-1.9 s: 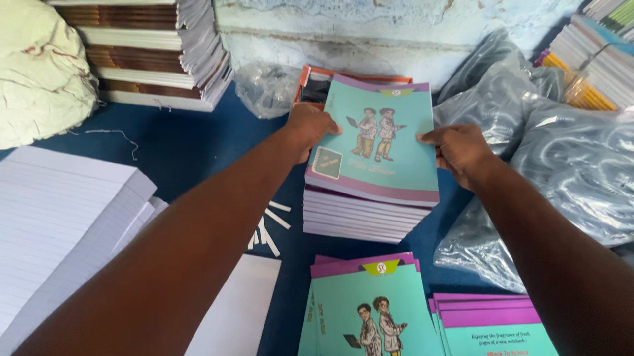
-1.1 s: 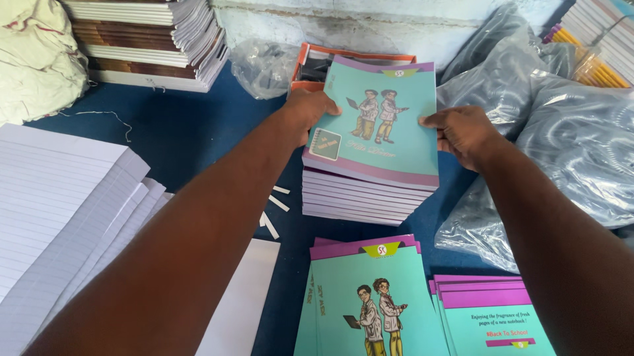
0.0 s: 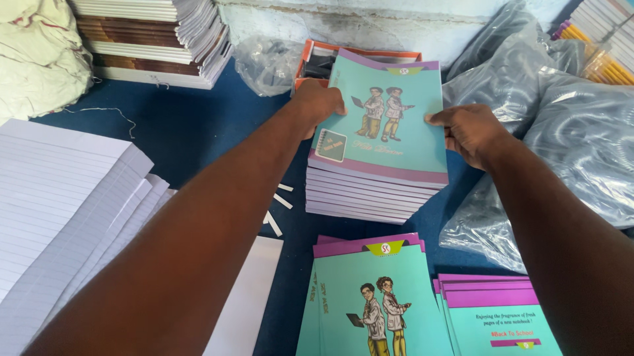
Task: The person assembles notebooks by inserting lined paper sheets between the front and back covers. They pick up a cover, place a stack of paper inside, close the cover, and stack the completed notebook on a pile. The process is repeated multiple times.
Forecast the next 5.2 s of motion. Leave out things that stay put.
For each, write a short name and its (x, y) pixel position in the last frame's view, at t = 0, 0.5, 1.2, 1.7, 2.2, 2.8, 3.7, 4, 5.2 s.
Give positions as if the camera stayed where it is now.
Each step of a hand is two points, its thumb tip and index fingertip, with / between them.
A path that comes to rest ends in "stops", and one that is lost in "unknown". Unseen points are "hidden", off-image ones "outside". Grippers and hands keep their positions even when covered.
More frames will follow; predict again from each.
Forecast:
stack of teal front covers: (371, 307) (371, 307) (371, 307) (371, 307) (371, 307) (371, 307) (377, 327) (382, 330) (378, 315)
left hand: (343, 109)/(342, 94) (342, 111)/(333, 105) (343, 110)/(335, 90) (346, 118)/(347, 106) (370, 168)/(367, 159) (374, 174)/(364, 148) outside outside outside
right hand: (428, 117)/(427, 123) (428, 115)/(428, 120) (424, 120)/(436, 125) (429, 118)/(425, 113) (426, 122)/(426, 115) (448, 149)/(453, 126) outside outside outside

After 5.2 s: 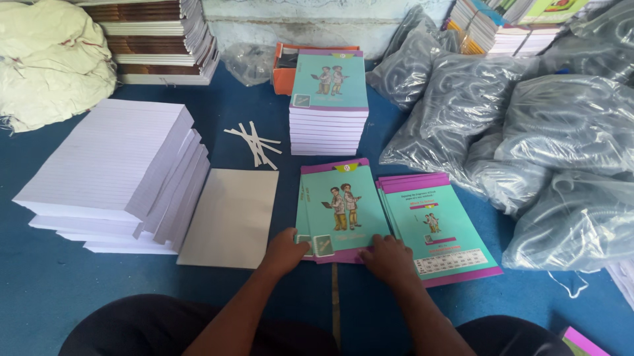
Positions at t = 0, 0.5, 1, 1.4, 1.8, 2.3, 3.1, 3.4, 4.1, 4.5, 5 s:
stack of teal front covers: (341, 211) (339, 213) (331, 217) (333, 219) (333, 223) (333, 223) (323, 225) stops
left hand: (306, 244)/(300, 237) (306, 240)/(299, 245) (306, 245)/(302, 238) (297, 250)/(294, 228) (299, 251)/(291, 234) (299, 252)/(291, 235) (270, 228)/(259, 216) (201, 193)/(197, 190) (143, 194)/(115, 181) (143, 192)/(115, 184) (140, 189)/(115, 191)
right hand: (363, 254)/(378, 245) (367, 249)/(385, 233) (359, 256)/(372, 231) (358, 260)/(376, 239) (355, 265)/(374, 243) (354, 266)/(375, 240) (346, 240)/(357, 241) (337, 240)/(349, 240) (299, 241)/(304, 231) (302, 244)/(307, 232) (303, 245)/(309, 234)

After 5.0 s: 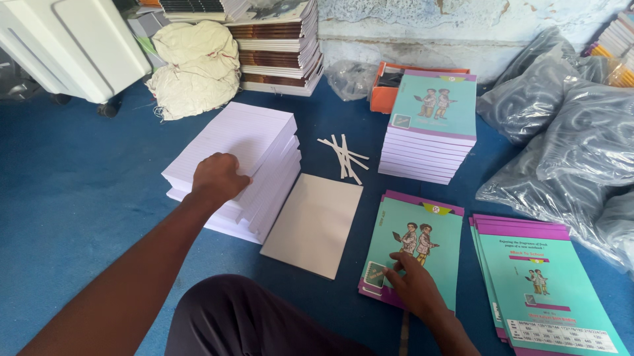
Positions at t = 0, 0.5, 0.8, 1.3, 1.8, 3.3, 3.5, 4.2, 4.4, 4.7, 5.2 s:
block of lined paper: (232, 144) (229, 144) (227, 142) (226, 141) (225, 139) (352, 149) (376, 172) (391, 232) (389, 229) (385, 228) (382, 232)
teal illustrated front cover: (414, 247) (414, 247) (414, 247) (414, 247) (414, 247) (414, 247) (414, 247) hidden hidden hidden (450, 260)
left hand: (250, 183)/(232, 181) (246, 180)/(232, 179) (245, 176)/(234, 177) (246, 178)/(235, 176) (244, 175)/(230, 173) (303, 150)/(309, 162) (326, 164)/(337, 174) (368, 223)/(359, 213) (367, 227)/(362, 212) (362, 224)/(357, 212) (362, 229)/(357, 216)
right hand: (385, 268)/(392, 258) (382, 257)/(387, 245) (322, 202)/(324, 194) (258, 153)/(259, 162) (245, 142)/(243, 161) (398, 177)/(390, 167) (425, 201)/(414, 190) (438, 261)/(436, 249) (437, 258)/(434, 249) (451, 241)/(446, 254) (434, 283)/(475, 277)

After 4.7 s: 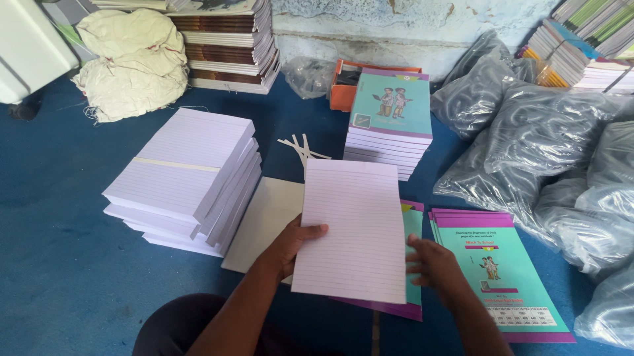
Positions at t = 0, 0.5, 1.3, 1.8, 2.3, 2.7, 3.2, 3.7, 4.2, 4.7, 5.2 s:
block of lined paper: (351, 229) (348, 234) (348, 237) (350, 245) (339, 253) (333, 258) (329, 260) (328, 266) (328, 266) (327, 267) (328, 278)
teal illustrated front cover: hidden (411, 254) (473, 225) (416, 225) (393, 246) (382, 256) (376, 258) stops
left hand: (328, 228)/(322, 215) (329, 233)/(322, 219) (329, 235)/(322, 221) (345, 241)/(341, 229) (353, 246)/(346, 235) (353, 247)/(344, 238) (335, 229)/(340, 240) (341, 236)/(341, 244) (340, 236)/(343, 241) (340, 235)/(341, 242) (352, 248)/(344, 238)
right hand: (412, 237)/(408, 249) (398, 277)/(434, 267) (520, 245)/(521, 242) (458, 245)/(454, 240) (425, 265)/(433, 254) (411, 274)/(423, 255) (404, 274)/(419, 252) stops

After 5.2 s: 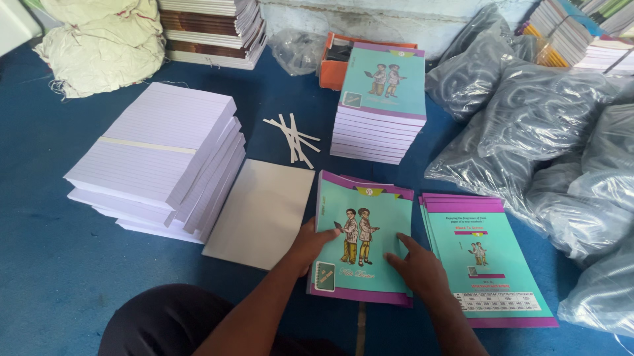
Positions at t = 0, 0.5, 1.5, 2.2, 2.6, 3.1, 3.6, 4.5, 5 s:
block of lined paper: (313, 262) (313, 265) (367, 291) (375, 279) (371, 278) (371, 289) (369, 294) (325, 260) (328, 262)
teal illustrated front cover: (361, 237) (363, 236) (363, 226) (362, 210) (361, 203) (365, 218) (372, 227) (374, 233) (376, 237)
teal back cover with white inside: (482, 258) (482, 258) (483, 255) (494, 219) (440, 212) (417, 221) (395, 297) hidden hidden
left hand: (337, 232)/(331, 222) (339, 230)/(335, 219) (338, 224)/(332, 213) (334, 211)/(334, 200) (332, 205)/(337, 194) (340, 217)/(340, 208) (347, 224)/(343, 212) (352, 228)/(344, 216) (356, 229)/(349, 218)
right hand: (386, 256)/(401, 236) (433, 258)/(466, 240) (455, 259)/(463, 262) (539, 223)/(549, 214) (463, 221)/(465, 213) (419, 243)/(410, 235) (420, 243)/(411, 237) (403, 239)/(404, 243) (400, 244)/(407, 241)

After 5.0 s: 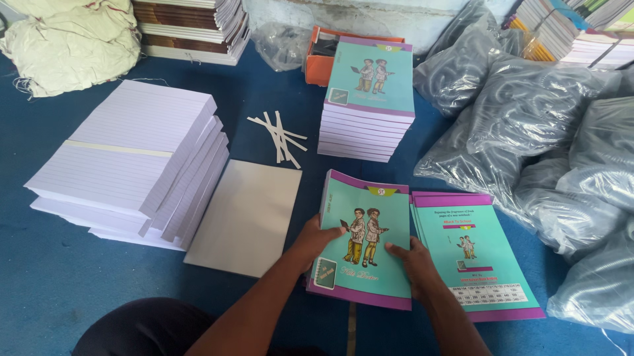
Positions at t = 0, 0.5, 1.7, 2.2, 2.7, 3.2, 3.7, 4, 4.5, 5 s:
block of lined paper: (315, 265) (312, 249) (312, 244) (313, 245) hidden hidden hidden hidden hidden hidden
clear plastic sheet: (245, 217) (245, 217) (246, 217) (252, 216) (307, 234) (334, 237) (344, 241) (349, 242) (354, 242) (358, 243)
left hand: (342, 231)/(335, 219) (300, 226)/(293, 217) (276, 221)/(269, 223) (285, 211)/(273, 219) (344, 233)/(326, 232) (367, 237)/(363, 227) (340, 227)/(336, 212) (307, 231)/(294, 216) (311, 232)/(310, 232) (318, 233)/(312, 240)

